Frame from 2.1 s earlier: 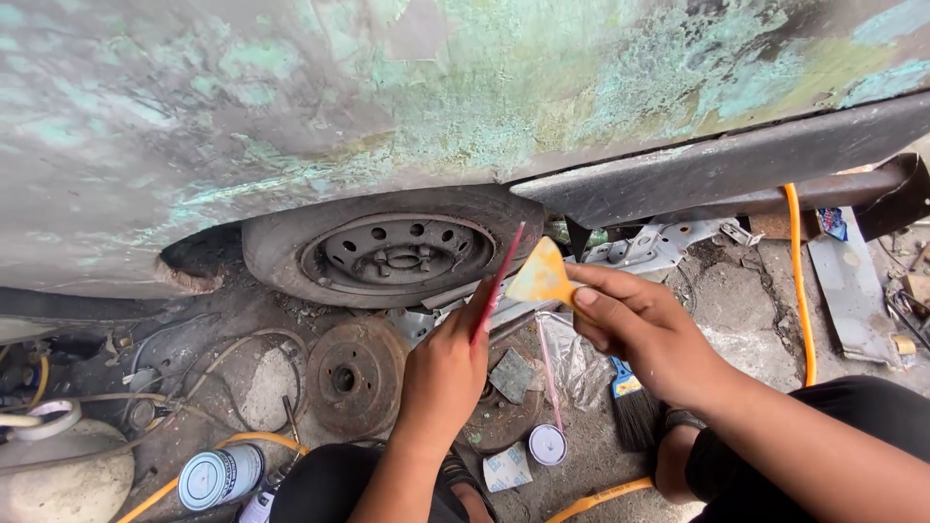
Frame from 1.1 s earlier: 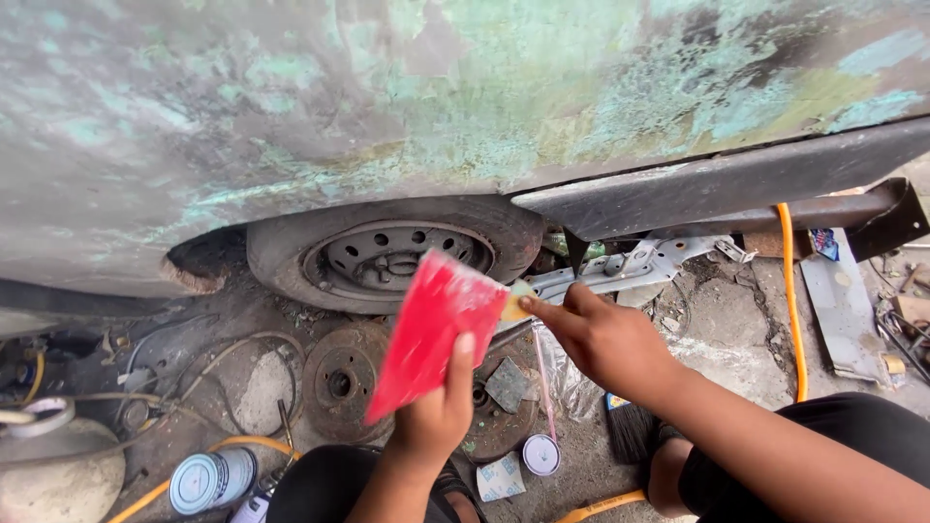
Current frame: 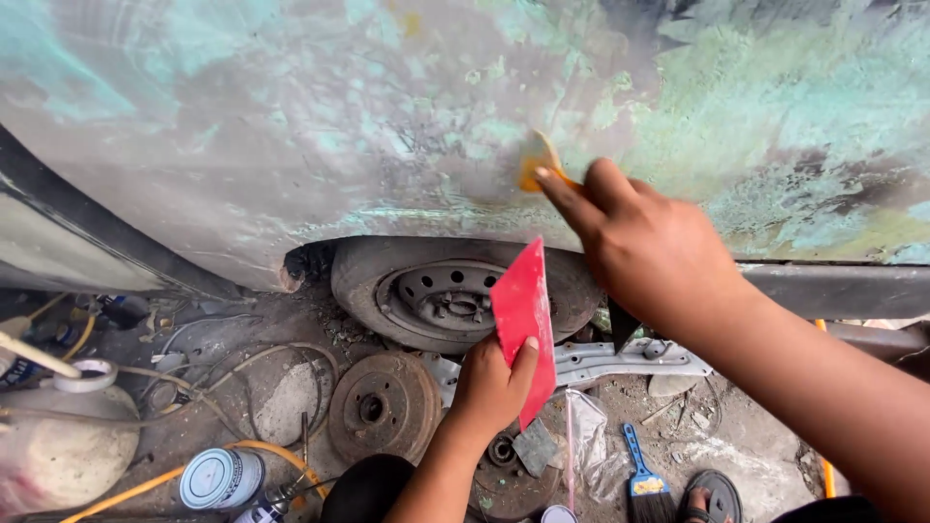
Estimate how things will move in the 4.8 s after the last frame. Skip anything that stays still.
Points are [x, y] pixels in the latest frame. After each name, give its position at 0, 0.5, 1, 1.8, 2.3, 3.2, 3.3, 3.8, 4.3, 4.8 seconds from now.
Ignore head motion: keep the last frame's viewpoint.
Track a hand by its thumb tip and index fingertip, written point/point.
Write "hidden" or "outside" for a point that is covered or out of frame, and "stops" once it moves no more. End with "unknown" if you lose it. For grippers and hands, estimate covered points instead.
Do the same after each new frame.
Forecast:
red plastic spreader card: [526, 323] [440, 281] [508, 202] [619, 368] [557, 330] [553, 324] [544, 319] [531, 236] [591, 217] [626, 288]
yellow putty knife: [543, 169] [624, 294] [635, 350] [600, 365] [580, 374] [571, 127] [599, 152] [666, 310] [665, 322] [711, 315]
left hand: [531, 342]/[523, 366] [451, 302]/[432, 262] [497, 233]/[504, 185] [584, 407]/[619, 351] [565, 370]/[567, 392] [546, 364]/[538, 372] [541, 356]/[538, 369] [510, 267]/[511, 221] [564, 235]/[612, 186] [599, 319]/[640, 256]
right hand: [594, 233]/[548, 175] [658, 349]/[636, 297] [658, 394]/[641, 348] [625, 390]/[610, 387] [615, 403]/[590, 366] [615, 181]/[578, 132] [640, 204]/[603, 157] [688, 362]/[675, 314] [687, 376]/[674, 325] [720, 360]/[718, 321]

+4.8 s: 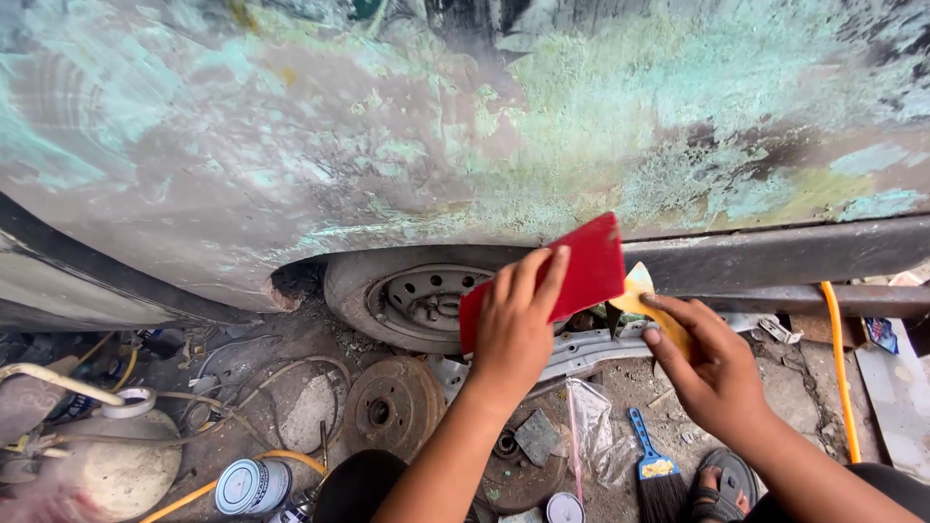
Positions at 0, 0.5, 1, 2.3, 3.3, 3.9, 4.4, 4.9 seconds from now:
red plastic spreader card: [559, 279] [590, 362] [506, 341] [568, 354] [557, 329] [560, 375] [513, 363] [543, 347]
yellow putty knife: [639, 296] [595, 317] [567, 337] hidden [660, 294] [563, 319] [551, 336] [730, 236]
left hand: [544, 310]/[562, 248] [558, 386]/[577, 333] [532, 375]/[534, 372] [545, 381]/[550, 331] [538, 365]/[544, 318] [565, 392]/[555, 336] [525, 364]/[532, 319] [526, 369]/[542, 327]
right hand: [649, 339]/[648, 302] [616, 353]/[592, 344] [598, 371]/[574, 337] [604, 347]/[583, 340] [678, 325]/[663, 299] [588, 357]/[570, 351] [574, 365]/[561, 332] [730, 279]/[724, 244]

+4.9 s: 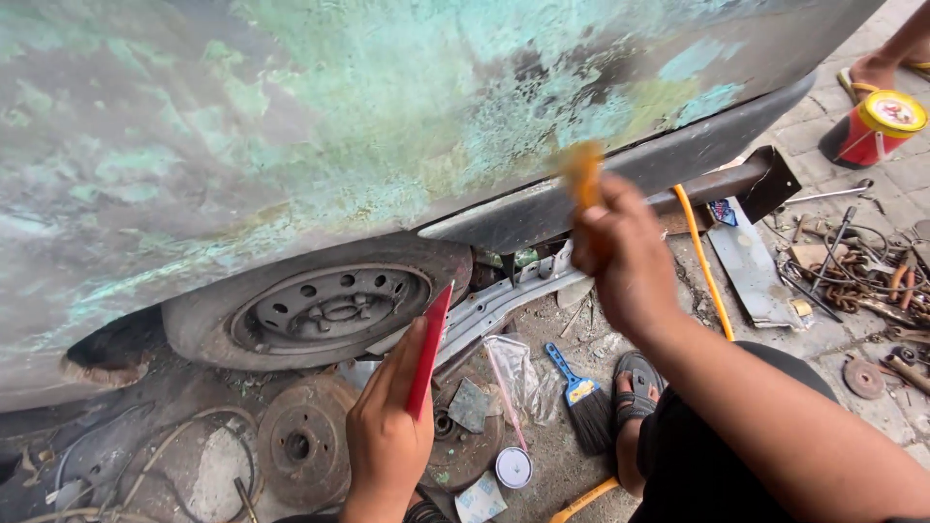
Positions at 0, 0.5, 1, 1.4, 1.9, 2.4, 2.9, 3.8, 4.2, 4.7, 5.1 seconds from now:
red plastic spreader card: [430, 349] [414, 364] [393, 370] [375, 367] [370, 370] [368, 369] [382, 371] [458, 331] [447, 337] [385, 385] [417, 390]
yellow putty knife: [584, 174] [532, 209] [560, 178] [501, 192] [484, 158] [486, 166] [518, 187] [560, 268] [498, 331] [524, 324] [521, 334]
left hand: [420, 377]/[420, 330] [421, 371]/[412, 332] [407, 371]/[398, 330] [392, 373]/[388, 359] [388, 375]/[384, 365] [385, 375]/[386, 374] [396, 375]/[394, 363] [467, 364]/[458, 379] [469, 367]/[468, 355] [429, 391]/[416, 359] [461, 402]/[438, 366]
right hand: [595, 221]/[581, 184] [529, 250]/[538, 203] [549, 228]/[563, 179] [495, 252]/[499, 198] [482, 224]/[490, 166] [504, 228]/[494, 172] [551, 240]/[525, 191] [583, 295]/[561, 284] [548, 353]/[506, 324] [546, 336]/[525, 341] [540, 344]/[520, 344]

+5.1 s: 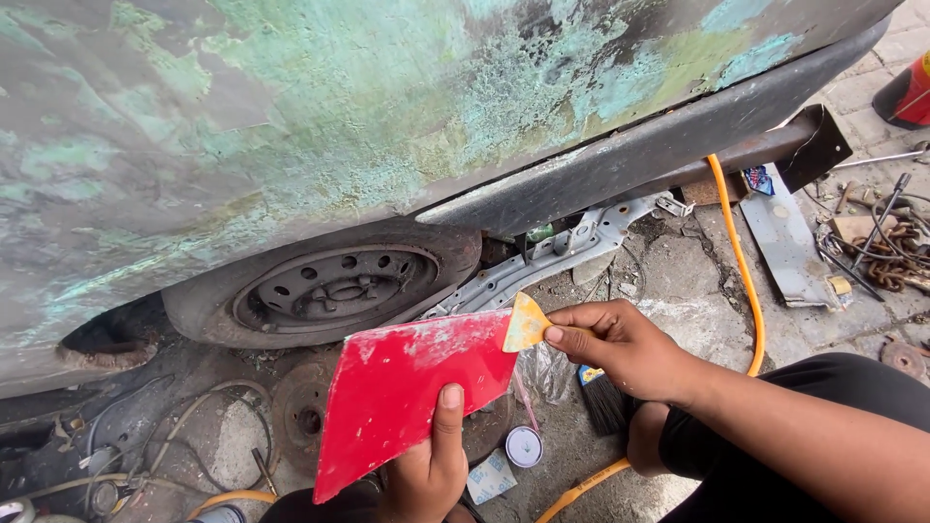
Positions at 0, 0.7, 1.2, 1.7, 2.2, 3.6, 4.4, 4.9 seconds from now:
red plastic spreader card: [414, 389] [431, 384] [452, 379] [464, 372] [497, 364] [482, 361] [498, 363] [503, 360]
yellow putty knife: [529, 325] [529, 331] [529, 332] [528, 335] [515, 348] [527, 321] stops
left hand: [461, 403]/[437, 363] [475, 401]/[453, 363] [490, 394]/[467, 365] [494, 389]/[478, 358] [528, 403]/[520, 370] [506, 388]/[493, 364] [515, 387]/[512, 396] [518, 387]/[514, 385]
right hand: [550, 338]/[528, 335] [548, 343]/[527, 338] [548, 344]/[529, 341] [548, 345]/[528, 342] [536, 365]/[521, 356] [545, 332]/[532, 346] stops

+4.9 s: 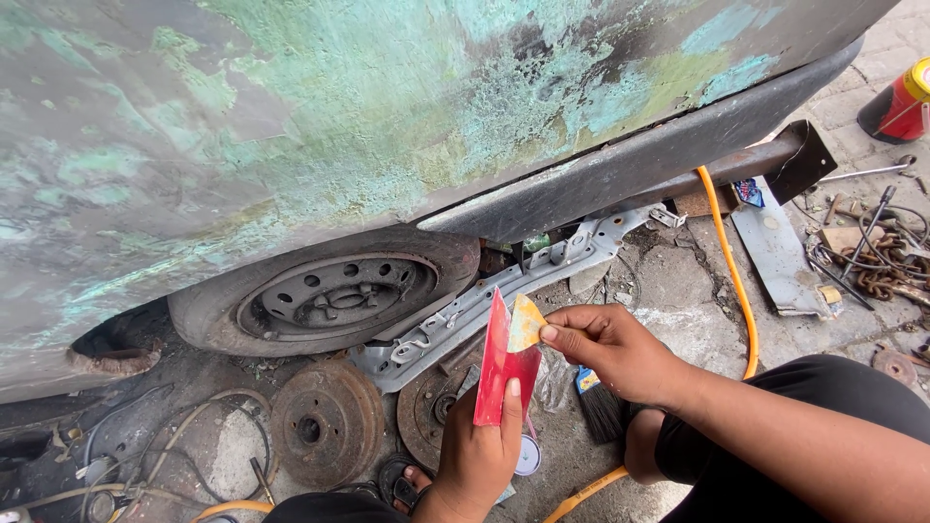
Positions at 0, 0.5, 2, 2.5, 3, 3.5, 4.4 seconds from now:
red plastic spreader card: [501, 363] [500, 359] [466, 402] [474, 332] [467, 335] [467, 329] [427, 337]
yellow putty knife: [527, 325] [532, 301] [501, 326] [684, 112] [654, 108] [627, 133] [536, 198]
left hand: [517, 389]/[512, 388] [517, 384]/[523, 377] [462, 371]/[451, 395] [472, 365]/[468, 317] [482, 361]/[474, 337] [485, 362]/[473, 351] [456, 365]/[443, 365]
right hand: [544, 335]/[532, 350] [565, 324]/[542, 283] [524, 345]/[502, 321] [691, 174]/[686, 123] [637, 166]/[663, 105] [613, 186]/[633, 127] [543, 247]/[539, 195]

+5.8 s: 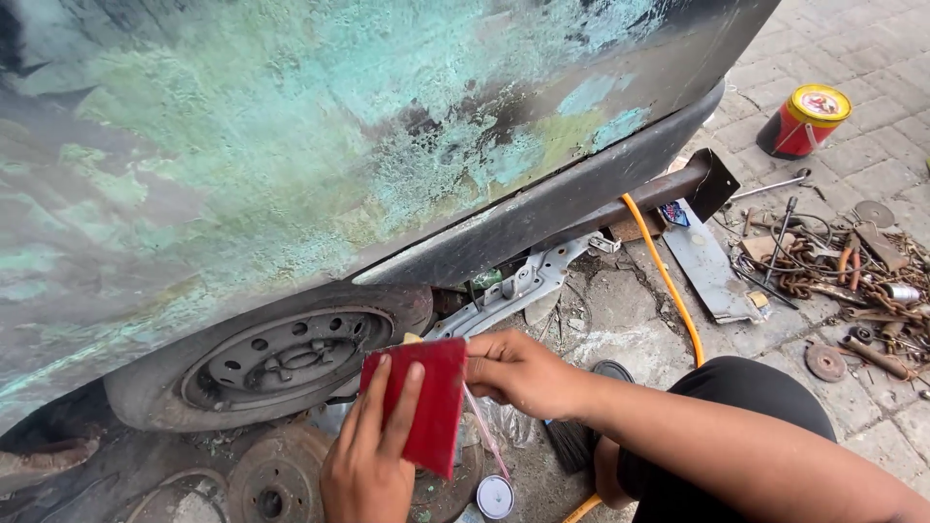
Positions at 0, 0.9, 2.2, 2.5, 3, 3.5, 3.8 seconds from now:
red plastic spreader card: [421, 400] [415, 388] [348, 423] [426, 412] [365, 390] [405, 371] [366, 391]
yellow putty knife: [414, 340] [506, 169] [404, 356] [414, 343] [409, 358] [440, 334] [415, 349]
left hand: [402, 431]/[411, 369] [419, 410]/[400, 366] [385, 434]/[358, 407] [407, 430]/[416, 377] [396, 419]/[376, 395] [405, 409]/[392, 353] [396, 418]/[380, 393]
right hand: [453, 369]/[437, 387] [515, 231]/[511, 175] [453, 386]/[420, 348] [453, 370]/[423, 366] [458, 385]/[425, 354] [473, 345]/[445, 340] [464, 378]/[432, 345]

